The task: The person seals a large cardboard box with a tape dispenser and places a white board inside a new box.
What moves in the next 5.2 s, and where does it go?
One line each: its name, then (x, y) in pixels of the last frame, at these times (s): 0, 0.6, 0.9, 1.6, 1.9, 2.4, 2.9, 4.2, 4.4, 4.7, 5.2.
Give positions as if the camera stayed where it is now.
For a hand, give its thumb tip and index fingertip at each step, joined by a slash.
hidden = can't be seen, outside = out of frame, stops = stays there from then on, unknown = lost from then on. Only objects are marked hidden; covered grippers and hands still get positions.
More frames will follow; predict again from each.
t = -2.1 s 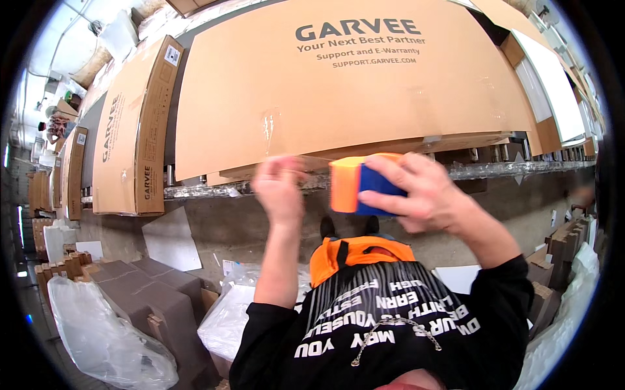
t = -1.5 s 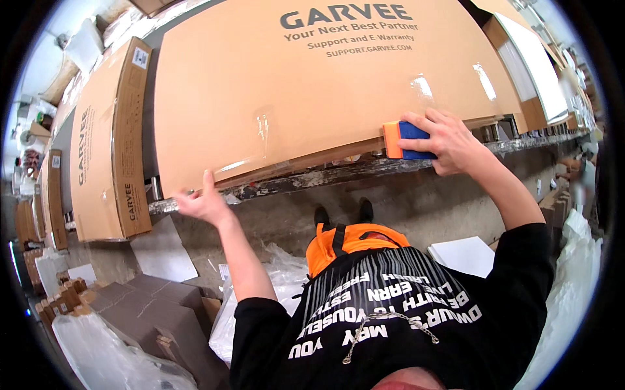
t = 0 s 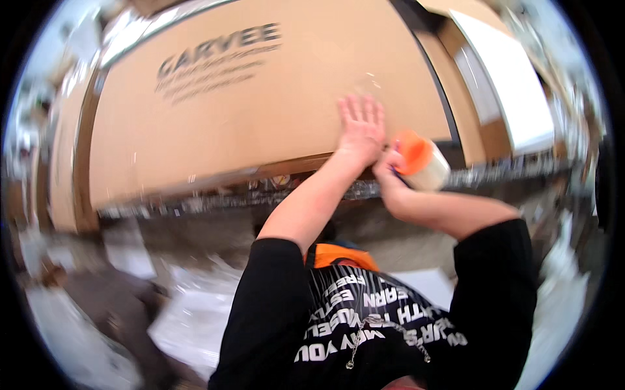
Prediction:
large GARVEE cardboard box: (259, 97) (203, 118) (198, 125) (199, 108) (230, 104) (250, 114) (241, 133) (199, 165) (197, 159) stops
blue and orange tape dispenser: (418, 162) (341, 124) (297, 149) (242, 160) (237, 99) (215, 113) (215, 113) (215, 113) (215, 113) (181, 150) (296, 161)
left hand: (388, 152)/(377, 103) (159, 197)/(134, 165) (144, 178)/(129, 144) (201, 205)/(194, 172) (190, 139)/(167, 137) (184, 144)/(159, 147) (190, 204)/(165, 194) (223, 283)/(197, 253) (247, 277)/(250, 241) (266, 275)/(265, 249) (255, 273)/(260, 242)
right hand: (416, 171)/(409, 157) (361, 129)/(358, 101) (318, 152)/(317, 139) (235, 162)/(243, 123) (243, 78)/(249, 65) (364, 31)/(377, 33) (385, 85)/(398, 87) (347, 235)/(330, 226) (343, 259)/(342, 246) (163, 171)/(193, 163) (258, 208)/(267, 168)

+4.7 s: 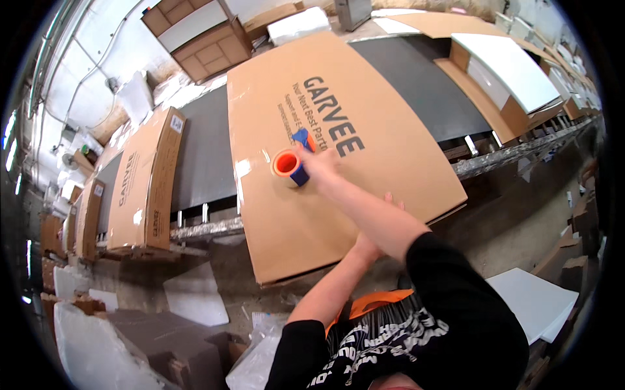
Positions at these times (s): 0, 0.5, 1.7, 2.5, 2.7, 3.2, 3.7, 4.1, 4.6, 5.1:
blue and orange tape dispenser: (293, 160) (400, 144) (335, 218) (343, 288) (413, 282) (442, 219) (368, 260) (294, 286) (240, 265) (299, 278)
left hand: (401, 233)/(400, 204) (385, 243)/(390, 207) (271, 275)/(265, 242) (274, 278)/(263, 246) (312, 284)/(304, 238) (416, 224)/(417, 185) (418, 215)/(412, 211) (358, 248)/(358, 238) (259, 282)/(270, 274) (252, 277)/(283, 273)
right hand: (304, 154)/(325, 152) (407, 147)/(404, 126) (332, 255)/(336, 234) (342, 305)/(344, 289) (415, 289)/(421, 266) (459, 210)/(451, 204) (391, 257)/(400, 242) (302, 294)/(317, 275) (231, 276)/(245, 266) (292, 298)/(310, 286)

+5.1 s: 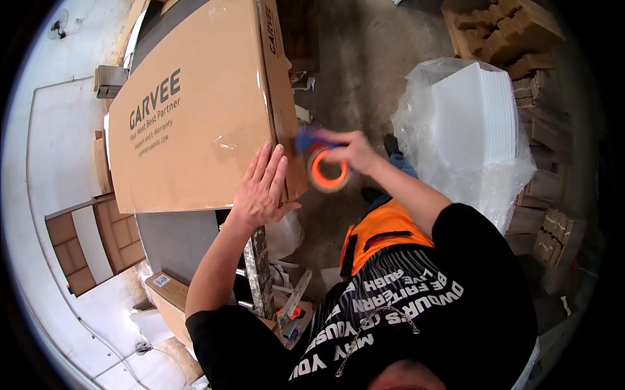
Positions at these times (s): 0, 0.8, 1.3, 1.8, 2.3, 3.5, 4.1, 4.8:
large GARVEE cardboard box: (200, 122) (200, 122) (200, 122) (200, 122) (200, 122) (188, 137) (144, 96) (183, 125)
blue and orange tape dispenser: (323, 160) (410, 97) outside outside (285, 15) (188, 3) (121, 30) (110, 114)
left hand: (295, 207)/(285, 157) (302, 166)/(285, 159) (263, 10)/(235, 4) (266, 16)/(225, 25) (215, 34)/(200, 36) (236, 220)/(240, 247) (246, 28)/(240, 44) (202, 248)/(218, 252)
right hand: (333, 162)/(325, 139) (416, 131)/(402, 109) (335, 26)/(328, 17) (271, 10)/(257, 23) (328, 47)/(293, 56) (244, 27)/(234, 22) (150, 53)/(148, 58) (160, 119)/(158, 116)

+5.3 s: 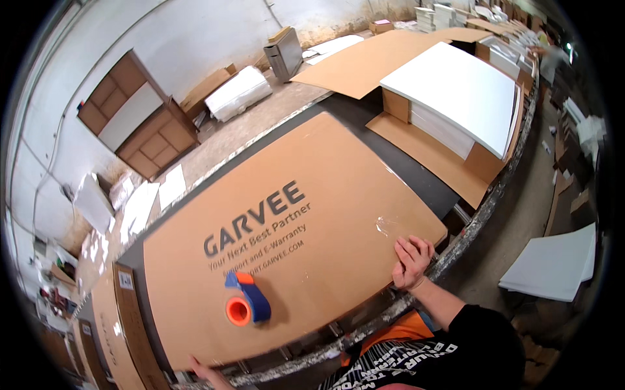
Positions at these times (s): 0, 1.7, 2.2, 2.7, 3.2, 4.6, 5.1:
large GARVEE cardboard box: (288, 244) (281, 282) (289, 280) (282, 274) stops
blue and orange tape dispenser: (246, 301) (246, 301) (246, 301) (246, 301) (246, 301) (360, 274) (424, 355)
left hand: (191, 352)/(197, 345) (187, 305)/(191, 312) (206, 334)/(203, 338) (313, 365)/(294, 349) (287, 353)/(279, 340) (385, 336)/(377, 301) (373, 334)/(356, 304)
right hand: (403, 261)/(402, 243) (367, 361)/(379, 339) (379, 332)/(397, 313) (403, 289)/(419, 272) (399, 299)/(405, 293) (363, 239)/(357, 221) (419, 335)/(423, 321)

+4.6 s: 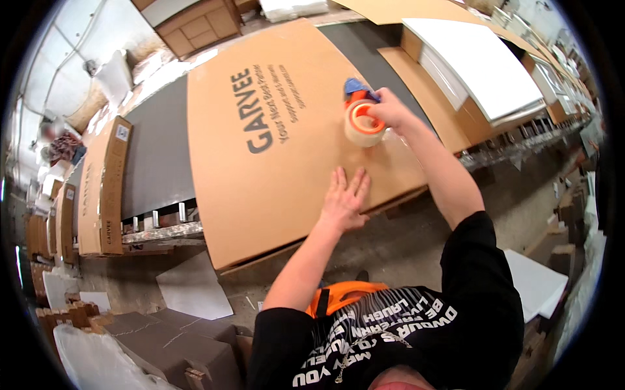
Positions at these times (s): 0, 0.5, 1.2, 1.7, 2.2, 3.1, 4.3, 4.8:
blue and orange tape dispenser: (363, 115) (401, 215) (333, 275) (286, 251) (350, 256) (346, 238) (201, 229) (223, 270)
left hand: (362, 218)/(365, 173) (351, 215)/(344, 172) (290, 242)/(291, 206) (254, 240)/(237, 209) (240, 250)/(224, 223) (363, 220)/(379, 209) (220, 255)/(238, 258) (214, 260)/(241, 252)
right hand: (367, 110)/(366, 98) (397, 220)/(403, 211) (331, 275)/(337, 262) (268, 237)/(271, 226) (349, 259)/(350, 236) (354, 238)/(365, 218) (196, 244)/(203, 233) (220, 276)/(236, 263)

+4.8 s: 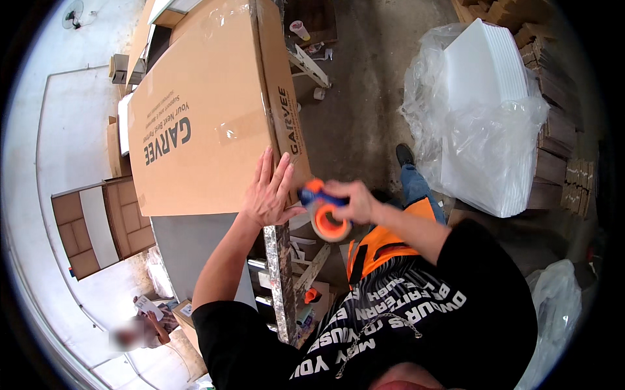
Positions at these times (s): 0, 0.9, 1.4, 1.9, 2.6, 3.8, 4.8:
blue and orange tape dispenser: (325, 210) (317, 242) (391, 140) (369, 44) (302, 34) (338, 44) outside
left hand: (303, 213)/(290, 164) (301, 210)/(293, 173) (307, 168)/(299, 144) (267, 32)/(244, 34) (274, 12)/(250, 22) (264, 36)/(259, 43) outside
right hand: (331, 215)/(319, 188) (322, 243)/(312, 223) (402, 154)/(385, 138) (374, 44)/(363, 34) (310, 27)/(299, 39) (350, 41)/(331, 48) outside

